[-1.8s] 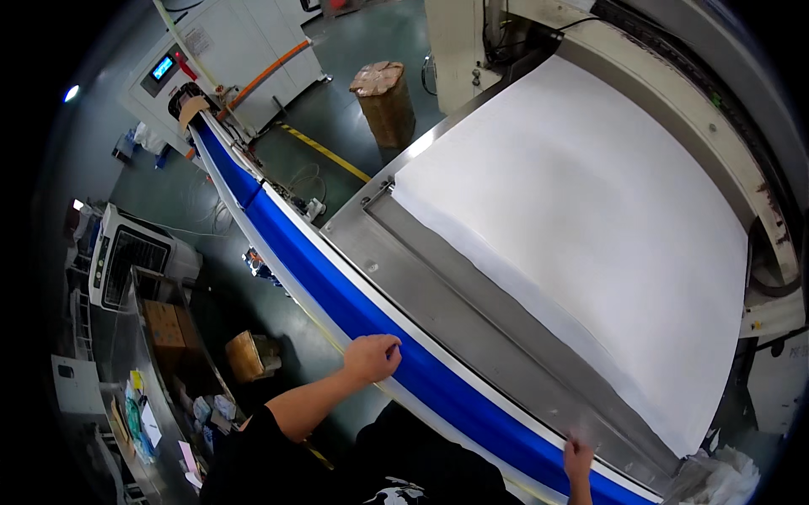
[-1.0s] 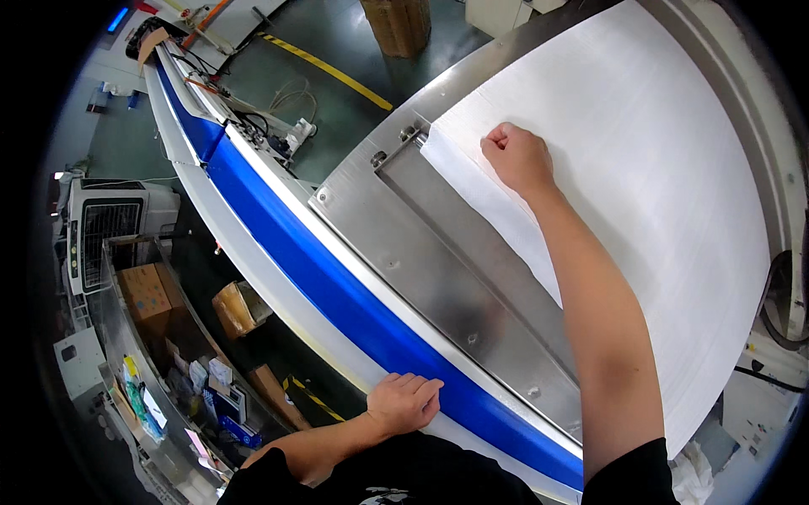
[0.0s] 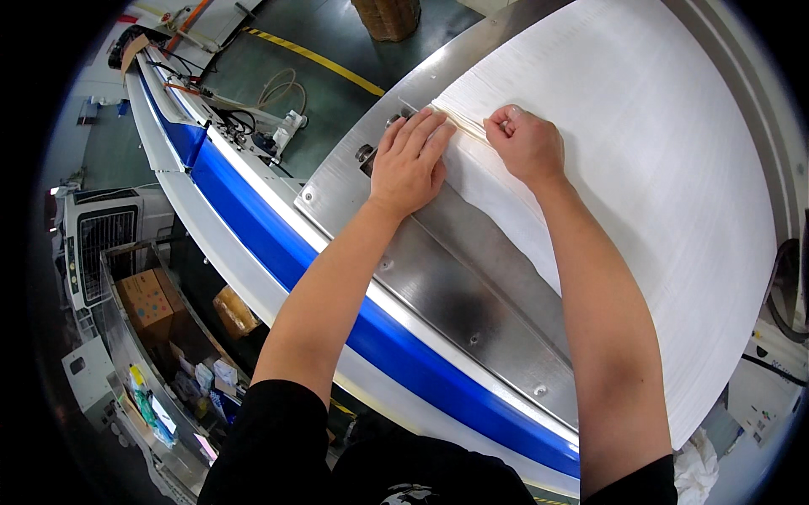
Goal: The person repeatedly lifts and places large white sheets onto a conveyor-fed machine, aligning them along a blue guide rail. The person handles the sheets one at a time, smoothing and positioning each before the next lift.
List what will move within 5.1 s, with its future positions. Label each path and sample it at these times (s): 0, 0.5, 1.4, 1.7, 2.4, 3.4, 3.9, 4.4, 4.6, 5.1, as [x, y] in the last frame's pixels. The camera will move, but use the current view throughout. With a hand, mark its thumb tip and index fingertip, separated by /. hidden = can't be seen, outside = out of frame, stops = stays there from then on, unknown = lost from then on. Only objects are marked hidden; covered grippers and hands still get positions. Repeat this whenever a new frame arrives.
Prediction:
white pleated sheet bundle: [537, 215] [538, 216] [528, 256] [565, 306] [566, 347] [470, 415] [454, 396] [470, 396] stops
left hand: [434, 153]/[453, 126] [439, 156]/[459, 127] [408, 159]/[442, 132] [397, 123]/[401, 120] [364, 106]/[367, 103] [264, 269]/[266, 266] [284, 211]/[282, 190] [347, 219]/[350, 191] [404, 210]/[398, 183] [462, 235]/[460, 210]
right hand: [492, 123]/[499, 125] [493, 124]/[497, 124] [611, 338]/[615, 333] [668, 403]/[654, 410] [661, 453]/[664, 447] [615, 499]/[615, 501] [600, 503]/[604, 500] [600, 485]/[605, 482] [602, 458]/[605, 456] [543, 232]/[545, 229]

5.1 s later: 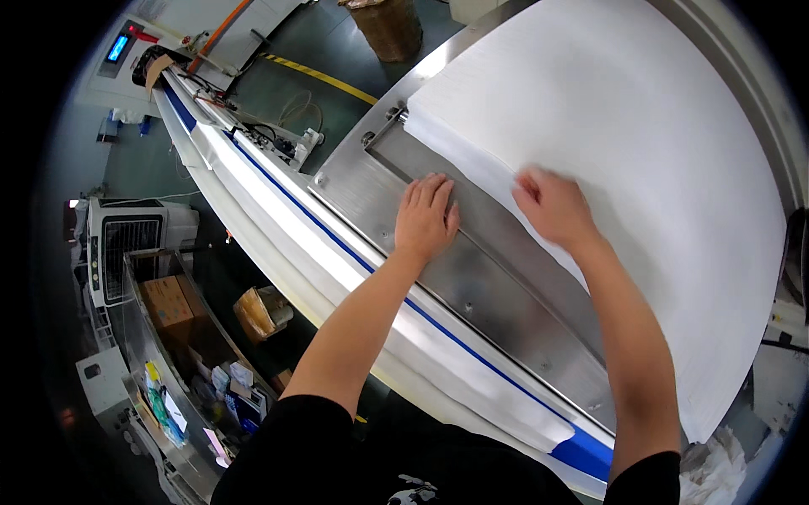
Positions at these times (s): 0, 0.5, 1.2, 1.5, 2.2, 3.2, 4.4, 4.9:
white pleated sheet bundle: hidden hidden [519, 178] [519, 177] [521, 188] [598, 319] [562, 378] [489, 403]
left hand: [454, 206]/[450, 183] [455, 210]/[453, 183] [430, 130]/[437, 107] [431, 129]/[439, 108] [434, 132]/[438, 113] [392, 110]/[394, 107] [293, 151]/[308, 150] [280, 252]/[278, 248]
right hand: [521, 189]/[525, 189] [467, 108]/[471, 112] [474, 104]/[479, 107] [474, 104]/[481, 107] [470, 105]/[479, 108] [694, 405]/[683, 414] [680, 492]/[687, 480] [638, 497]/[638, 497]

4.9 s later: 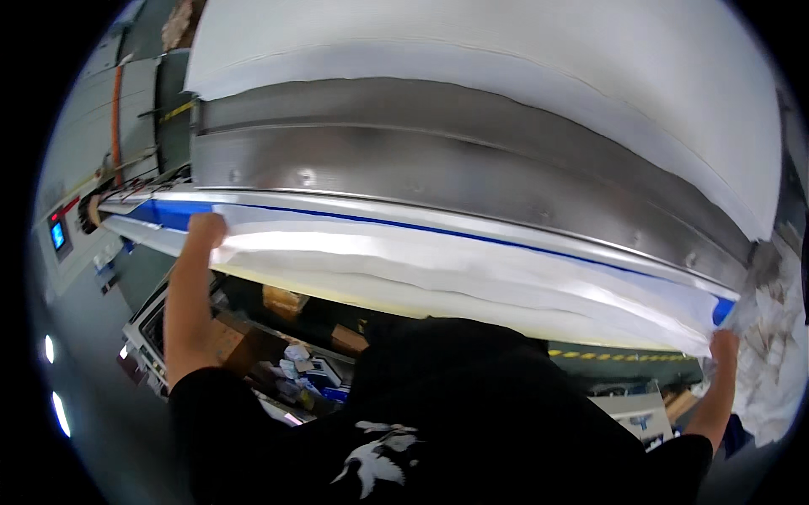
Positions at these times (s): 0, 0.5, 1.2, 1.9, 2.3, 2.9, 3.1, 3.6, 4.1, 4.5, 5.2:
white pleated sheet bundle: [455, 263] [464, 262] [328, 224] [328, 224] [328, 224] [328, 224] [328, 224] [328, 224] hidden hidden hidden
white pleated sheet bundle: hidden hidden hidden hidden hidden [355, 53] [359, 55] [367, 61] [487, 102] [548, 138] [531, 81]
left hand: [215, 235]/[215, 234] [200, 197]/[198, 183] [268, 104]/[259, 92] [271, 109]/[260, 95] [241, 95]/[223, 81] [228, 82]/[216, 71] [227, 82]/[215, 71] [227, 105]/[220, 92] [223, 94]/[227, 83] [210, 92]/[212, 93] [161, 112]/[171, 99]
right hand: [716, 338]/[716, 339] [686, 340]/[691, 328] [631, 220]/[634, 217] [234, 48]/[241, 45] [238, 42]/[247, 39] [239, 41]/[247, 39] [239, 41]/[247, 38] [258, 72]/[275, 65] [701, 156]/[696, 175] [758, 230]/[754, 241] [783, 288]/[784, 273]

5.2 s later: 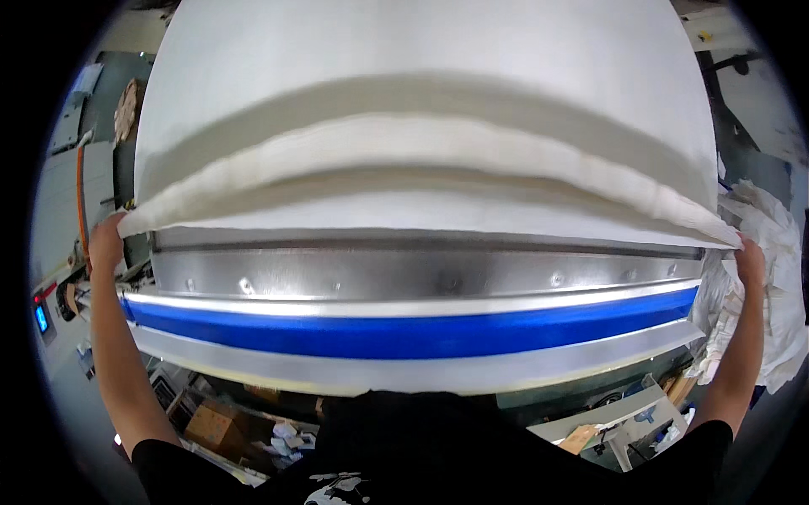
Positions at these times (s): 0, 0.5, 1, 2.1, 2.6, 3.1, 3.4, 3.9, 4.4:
white pleated sheet bundle: [423, 151] [413, 343] [356, 339] [101, 309] stops
white pleated sheet bundle: hidden hidden hidden hidden hidden hidden hidden [215, 173] [299, 169]
left hand: [115, 229]/[121, 215] [170, 333]/[174, 327] [170, 324]/[167, 325] [189, 250]/[182, 240] [211, 220]/[199, 209] [212, 222]/[198, 208] [197, 216]/[179, 202] [168, 202]/[159, 190] [163, 217]/[165, 191]
right hand: [741, 250]/[739, 234] [700, 329]/[698, 322] [682, 325]/[684, 325] [628, 301]/[635, 297] [263, 185]/[272, 176] [168, 161]/[174, 155] [169, 156]/[175, 151] [165, 163]/[172, 156] [459, 140]/[481, 154]

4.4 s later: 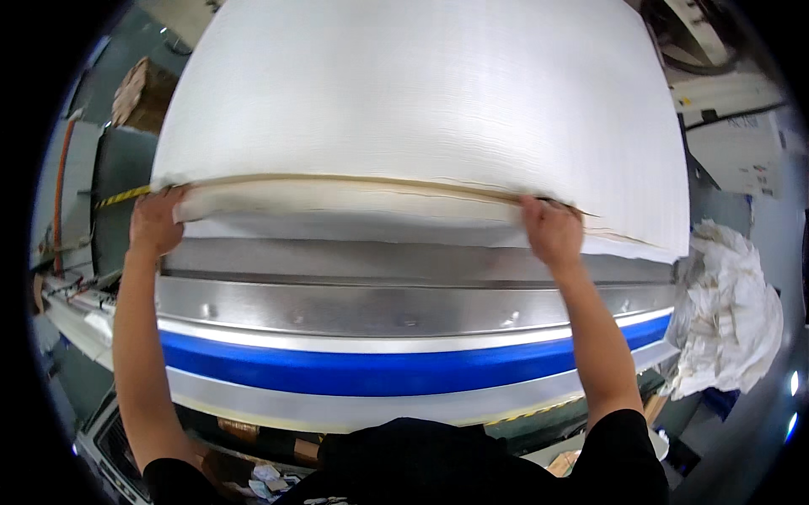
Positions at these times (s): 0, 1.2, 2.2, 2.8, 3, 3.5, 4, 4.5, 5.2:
white pleated sheet bundle: [379, 202] [493, 225] [450, 374] [409, 366] [390, 350] [403, 362] stops
left hand: [177, 222]/[183, 191] [148, 211]/[156, 198] [179, 367]/[179, 362] [169, 347]/[167, 344] [143, 330]/[145, 320] [188, 351]/[195, 335] [184, 353]/[188, 346] [186, 358]/[190, 347] [185, 367]/[184, 357]
right hand: [529, 201]/[536, 214] [684, 268]/[682, 258] [665, 352]/[662, 350] [662, 349]/[661, 349] stops

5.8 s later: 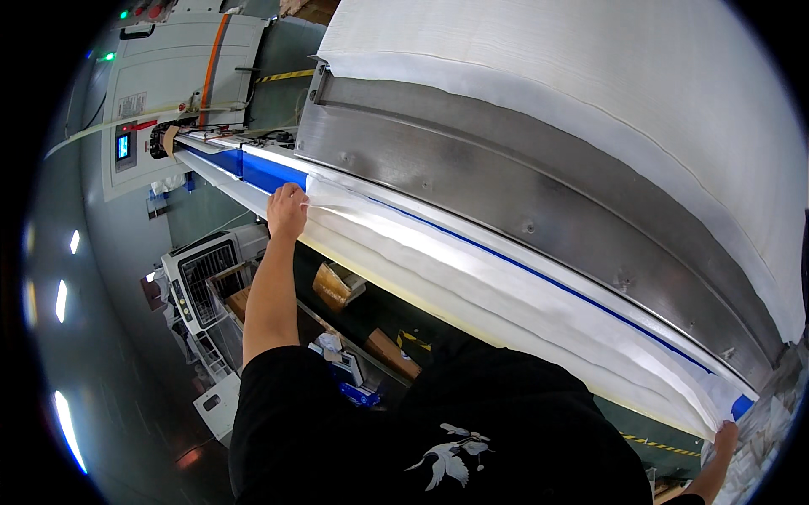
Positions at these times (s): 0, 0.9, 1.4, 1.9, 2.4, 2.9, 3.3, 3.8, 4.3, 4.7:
white pleated sheet bundle: [503, 280] [507, 280] [508, 280] [505, 281] [506, 279] [509, 278] [521, 288] [585, 217] [540, 305] [521, 303]
left hand: [302, 205]/[303, 198] [305, 199]/[315, 189] [305, 198]/[315, 185] [307, 197]/[315, 189] [306, 198]/[314, 187] [300, 205]/[305, 197] [289, 190]/[287, 193] [188, 145]/[192, 125] [273, 191]/[272, 193] [288, 202]/[290, 200]

